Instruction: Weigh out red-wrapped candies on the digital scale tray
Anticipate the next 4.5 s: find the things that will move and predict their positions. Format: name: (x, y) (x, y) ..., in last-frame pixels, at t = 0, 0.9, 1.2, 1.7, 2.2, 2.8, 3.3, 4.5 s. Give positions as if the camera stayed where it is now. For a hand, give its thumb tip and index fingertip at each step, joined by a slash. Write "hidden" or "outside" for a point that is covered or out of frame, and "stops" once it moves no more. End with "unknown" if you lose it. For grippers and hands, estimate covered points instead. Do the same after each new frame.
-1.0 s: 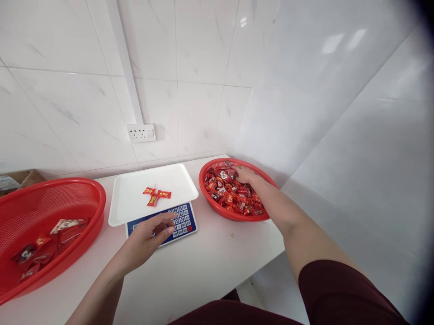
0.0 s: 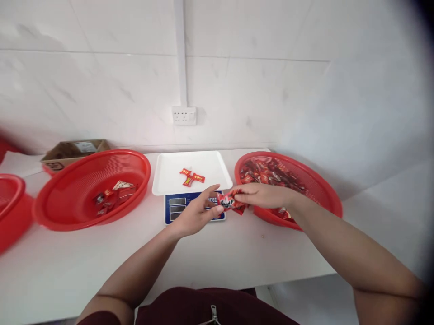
red packet with black and white characters: (225, 201) (183, 175) (178, 173) stops
red packet with dark label: (238, 205) (214, 182) (192, 173) stops
red packet with pale label: hidden hidden hidden hidden hidden (284, 183) (215, 174) (203, 180)
left hand: (220, 207)/(219, 188) (180, 184)/(179, 174) (172, 192)/(170, 180) (202, 258)/(205, 255) (201, 249)/(205, 247) (202, 245)/(204, 244) stops
right hand: (234, 195)/(231, 200) (214, 184)/(209, 175) (216, 178)/(214, 160) (276, 203)/(278, 191) (275, 200)/(276, 198) (280, 182)/(287, 189) (212, 173)/(221, 180) (275, 213)/(268, 193)

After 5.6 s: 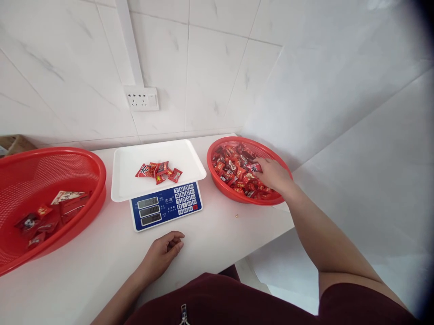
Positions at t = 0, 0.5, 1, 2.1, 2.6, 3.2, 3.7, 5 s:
right hand: (254, 173)/(252, 169) (245, 193)/(238, 188) (240, 191)/(235, 184) (247, 159)/(246, 161) (232, 182)/(220, 171) (242, 165)/(237, 157) (229, 164)/(222, 167) (180, 163)/(186, 167)

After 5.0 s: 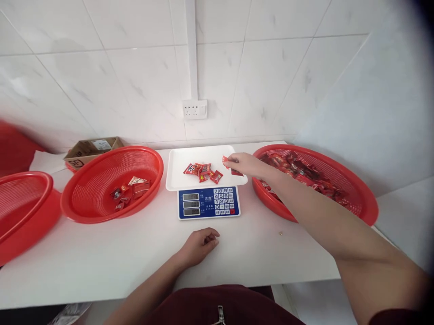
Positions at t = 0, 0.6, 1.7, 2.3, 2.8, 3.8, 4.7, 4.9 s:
small orange-red candy: (227, 162) (219, 167) stops
dark red packet with white label: (237, 172) (248, 209) (329, 187) hidden hidden hidden (239, 225) (237, 235)
dark red and white candy: hidden hidden hidden hidden (279, 169) (277, 162) (209, 161) (209, 161)
left hand: (217, 241)/(220, 238) (221, 244)/(223, 239) (222, 234)/(222, 238) (224, 236)/(224, 239) (223, 236)/(225, 237) (222, 239)/(226, 239) (225, 246)/(227, 235) (229, 243)/(227, 227)
right hand: (225, 164)/(229, 169) (230, 195)/(224, 188) (307, 188)/(303, 179) (293, 186)/(289, 188) (280, 176)/(275, 174) (280, 163)/(276, 157) (228, 217)/(224, 214) (227, 233)/(221, 224)

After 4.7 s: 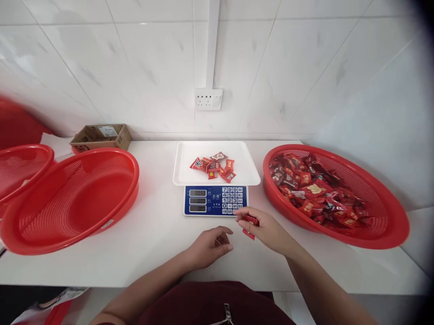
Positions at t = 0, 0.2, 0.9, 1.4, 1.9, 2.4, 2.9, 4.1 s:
small orange-red candy: (230, 164) (230, 164) (230, 164) (230, 164) (231, 163) (264, 157) hidden hidden
dark red packet with white label: (250, 227) (245, 238) (221, 243) (234, 229) (238, 233) (239, 237) (234, 242) (235, 248)
left hand: (232, 247)/(233, 235) (237, 246)/(235, 228) (218, 235)/(219, 233) (213, 185)/(213, 184) (231, 165)/(228, 165) (271, 151)/(263, 147) (210, 154)/(207, 148) (218, 157)/(218, 147)
right hand: (238, 219)/(233, 214) (235, 235)/(229, 224) (222, 238)/(218, 239) (237, 220)/(228, 227) (239, 223)/(231, 229) (238, 226)/(231, 230) (232, 230)/(226, 233) (233, 239)/(226, 239)

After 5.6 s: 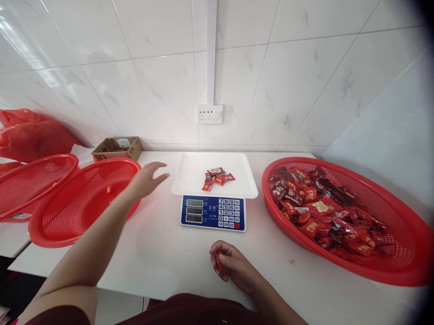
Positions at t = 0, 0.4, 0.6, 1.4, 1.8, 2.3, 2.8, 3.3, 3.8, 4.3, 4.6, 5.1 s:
red candy with yellow stripe: (207, 186) (207, 186) (207, 186) (207, 186) (207, 186) (207, 186) (190, 189) hidden hidden hidden hidden hidden
red packet with dark label: (212, 175) (215, 172) (181, 160) (86, 230) stops
red packet with gold label: hidden hidden hidden hidden hidden hidden hidden hidden hidden (323, 196) (341, 185) (271, 187)
small red candy with white label: hidden hidden hidden hidden hidden hidden hidden hidden hidden hidden (263, 224) (254, 194)
left hand: (169, 176)/(167, 168) (215, 176)/(219, 172) (174, 160)/(177, 161) (229, 193)/(236, 178) (234, 178)/(228, 180) (216, 174)/(210, 173) (202, 184)/(202, 180) (123, 178)/(120, 181) (212, 210)/(216, 195) (300, 247)/(309, 236) (282, 235)/(288, 228) (269, 197)/(266, 188)
right hand: (218, 256)/(212, 254) (224, 248)/(218, 246) (221, 252)/(216, 249) (222, 252)/(217, 248) (220, 254)/(214, 251) (219, 255)/(214, 252) (219, 253)/(214, 251) (218, 257)/(212, 256) (294, 217)/(289, 208) (313, 208)/(314, 190) (330, 189)/(331, 185) (275, 182)/(273, 177)

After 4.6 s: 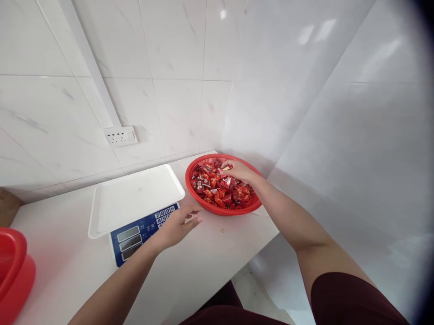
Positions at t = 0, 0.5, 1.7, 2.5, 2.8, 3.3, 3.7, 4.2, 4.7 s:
red packet with gold label: (226, 169) (187, 187) (143, 205) stops
small red candy with white label: (192, 218) (178, 198) (147, 191) (147, 191) (147, 191) (147, 191) (147, 191) (147, 191) hidden
red candy with white pattern: hidden hidden hidden hidden hidden (212, 169) (216, 169) (209, 168) (141, 188)
left hand: (201, 218)/(206, 211) (184, 195)/(184, 189) (177, 277)/(183, 264) (177, 265)/(182, 258) (176, 266)/(182, 260) (176, 267)/(182, 261) (175, 267)/(182, 262) (175, 269)/(182, 263) (175, 272)/(182, 263)
right hand: (221, 173)/(221, 170) (184, 182)/(184, 179) (167, 177)/(160, 166) (220, 188)/(213, 187) (200, 196)/(196, 178) (208, 179)/(206, 171) (209, 175)/(211, 169) (204, 172)/(206, 167) (140, 194)/(141, 186)

